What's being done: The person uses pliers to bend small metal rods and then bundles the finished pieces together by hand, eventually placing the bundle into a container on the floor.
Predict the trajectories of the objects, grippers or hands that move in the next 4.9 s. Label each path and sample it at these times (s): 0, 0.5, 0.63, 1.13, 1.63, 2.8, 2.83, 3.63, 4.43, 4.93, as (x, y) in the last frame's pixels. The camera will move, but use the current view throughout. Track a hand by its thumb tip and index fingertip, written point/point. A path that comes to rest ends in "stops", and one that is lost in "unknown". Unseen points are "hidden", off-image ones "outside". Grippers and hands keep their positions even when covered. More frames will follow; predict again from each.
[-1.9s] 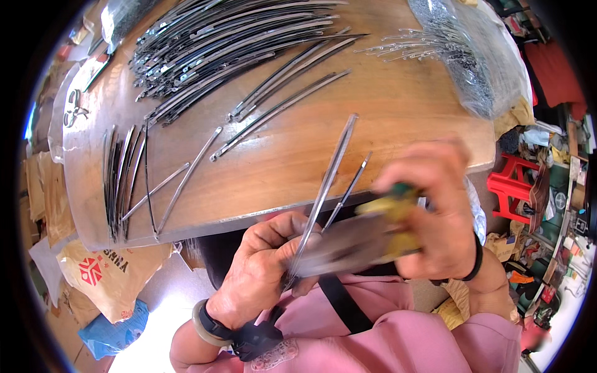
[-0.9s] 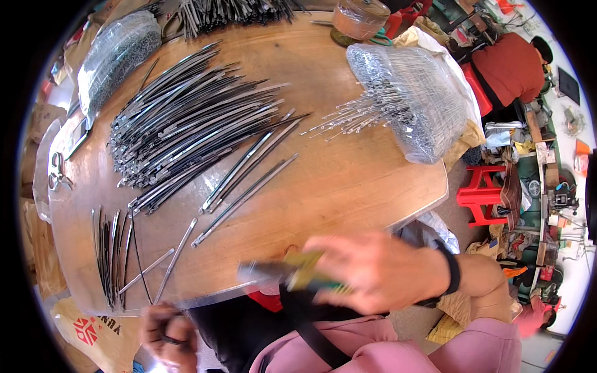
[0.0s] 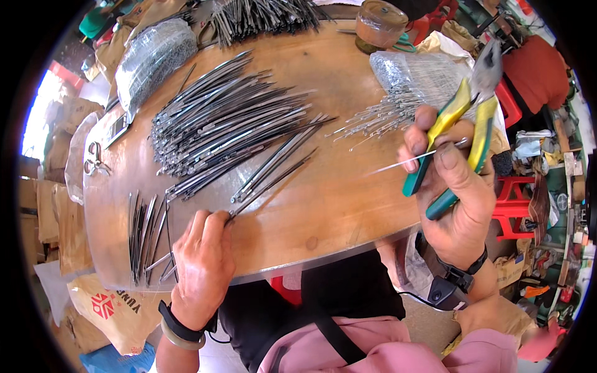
pliers with yellow-green handles: (469, 110) (430, 185) (427, 188) (385, 229) (372, 225) (324, 297) (322, 297) (339, 264) (324, 274) (324, 274)
hinged metal umbrella rib: (269, 186) (242, 249) (239, 259) (277, 252) (279, 247) (334, 251) (332, 252) (259, 259) (317, 277) (308, 267)
thin steel wire rod: (410, 160) (359, 261) (344, 274) (331, 282) (329, 278) (274, 339) (274, 339) (267, 320) hidden hidden
left hand: (226, 230)/(228, 222) (254, 305)/(263, 271) (275, 303)/(276, 284) (295, 304)/(293, 298) (298, 300)/(296, 295) (315, 300)/(325, 294) (316, 301)/(326, 296) (278, 280)/(284, 278) (275, 284)/(274, 282) (274, 286)/(274, 282)
right hand: (444, 164)/(439, 142) (422, 218)/(416, 211) (417, 231)/(411, 220) (352, 275)/(356, 261) (351, 272)/(355, 258) (348, 294)/(346, 285) (346, 295)/(345, 287) (336, 300)/(349, 270) (336, 304)/(331, 277) (334, 301)/(330, 276)

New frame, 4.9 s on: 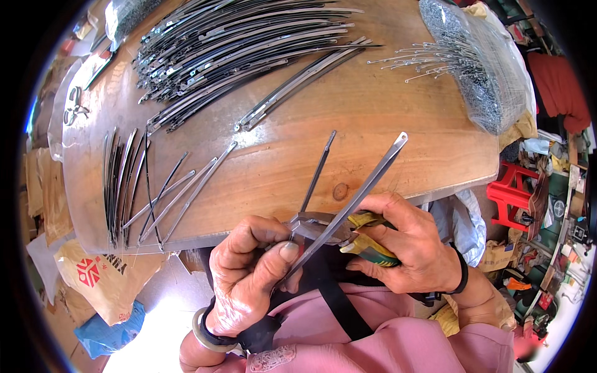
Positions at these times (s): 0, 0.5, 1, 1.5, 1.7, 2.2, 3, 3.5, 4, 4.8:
pliers with yellow-green handles: (347, 233) (343, 232) (340, 230) (335, 234) (335, 233) (330, 235) (326, 234) stops
hinged metal umbrella rib: (336, 224) (330, 220) (327, 219) (325, 220) (324, 220) (328, 222) (336, 224) (342, 228) stops
left hand: (290, 249)/(288, 244) (288, 246)/(288, 243) (287, 243)/(285, 244) (288, 241)/(286, 240) (289, 238)/(286, 238) (292, 233)/(287, 228) (292, 234)/(293, 232) (298, 234)/(293, 232) (296, 232)/(297, 230) (297, 233)/(298, 228)
right hand: (356, 268)/(357, 237) (354, 263)/(360, 234) (353, 261)/(357, 232) (352, 261)/(356, 234) (352, 260)/(355, 234) (352, 261)/(353, 235) (349, 258)/(354, 234) stops

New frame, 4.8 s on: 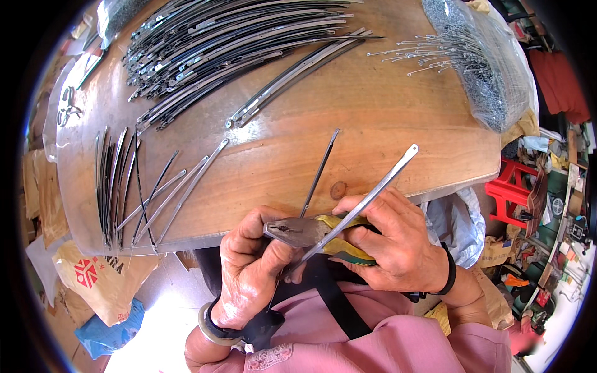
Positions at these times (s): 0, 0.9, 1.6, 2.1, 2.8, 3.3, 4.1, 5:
pliers with yellow-green handles: (322, 235) (356, 245) (296, 252) (329, 209) (492, 78) (526, 70) (497, 165) (460, 163)
hinged metal umbrella rib: (172, 197) (172, 197) (172, 197) (183, 186) hidden hidden hidden hidden
hinged metal umbrella rib: (340, 227) (304, 247) (271, 255) (180, 202) hidden hidden hidden hidden
hinged metal umbrella rib: (287, 75) (287, 75) (287, 75) (287, 75) (287, 75) (277, 90) (157, 202) (219, 235)
hinged metal umbrella rib: (176, 210) (176, 210) (176, 210) (161, 202) hidden hidden hidden hidden
left hand: (293, 234)/(294, 229) (288, 256)/(287, 252) (241, 261)/(236, 251) (173, 231)/(142, 196) (197, 179)/(185, 140) (220, 141)/(214, 131) (201, 276)/(195, 238) (285, 262)/(285, 248)
right hand: (347, 258)/(350, 234) (361, 289)/(355, 252) (324, 288)/(322, 255) (321, 251)/(327, 217) (455, 135)/(457, 123) (507, 102)/(518, 87) (507, 184)/(497, 185) (470, 198)/(457, 192)

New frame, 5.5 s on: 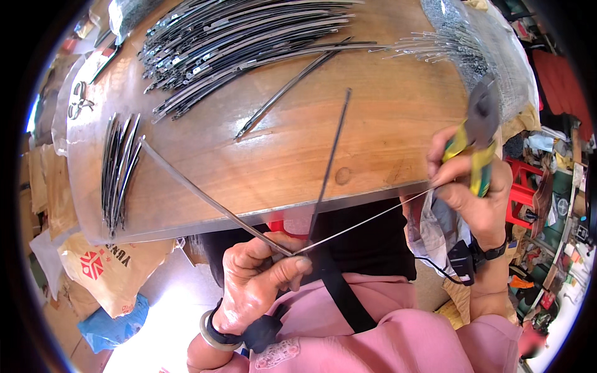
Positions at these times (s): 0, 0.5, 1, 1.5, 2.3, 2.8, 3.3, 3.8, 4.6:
pliers with yellow-green handles: (476, 140) (332, 193) (328, 225) (378, 246) (362, 229) (350, 240) (346, 238) (344, 241) (341, 240)
hinged metal umbrella rib: (233, 216) (261, 212) (272, 214) (309, 206) (350, 273) (362, 253) (361, 248) (354, 244) (353, 241)
thin steel wire rod: (366, 221) (327, 235) (295, 280) hidden hidden hidden hidden hidden hidden
left hand: (302, 259)/(302, 250) (306, 274)/(305, 271) (300, 263)/(312, 237) (314, 233)/(321, 228) (295, 246)/(291, 242) (307, 248)/(299, 249) (304, 247)/(297, 247) stops
right hand: (432, 194)/(433, 178) (375, 210)/(371, 193) (380, 230)/(369, 215) (384, 248)/(392, 217) (374, 259)/(370, 229) (371, 267)/(362, 235) (368, 269)/(366, 238) (360, 270)/(367, 242) (356, 267)/(362, 242)

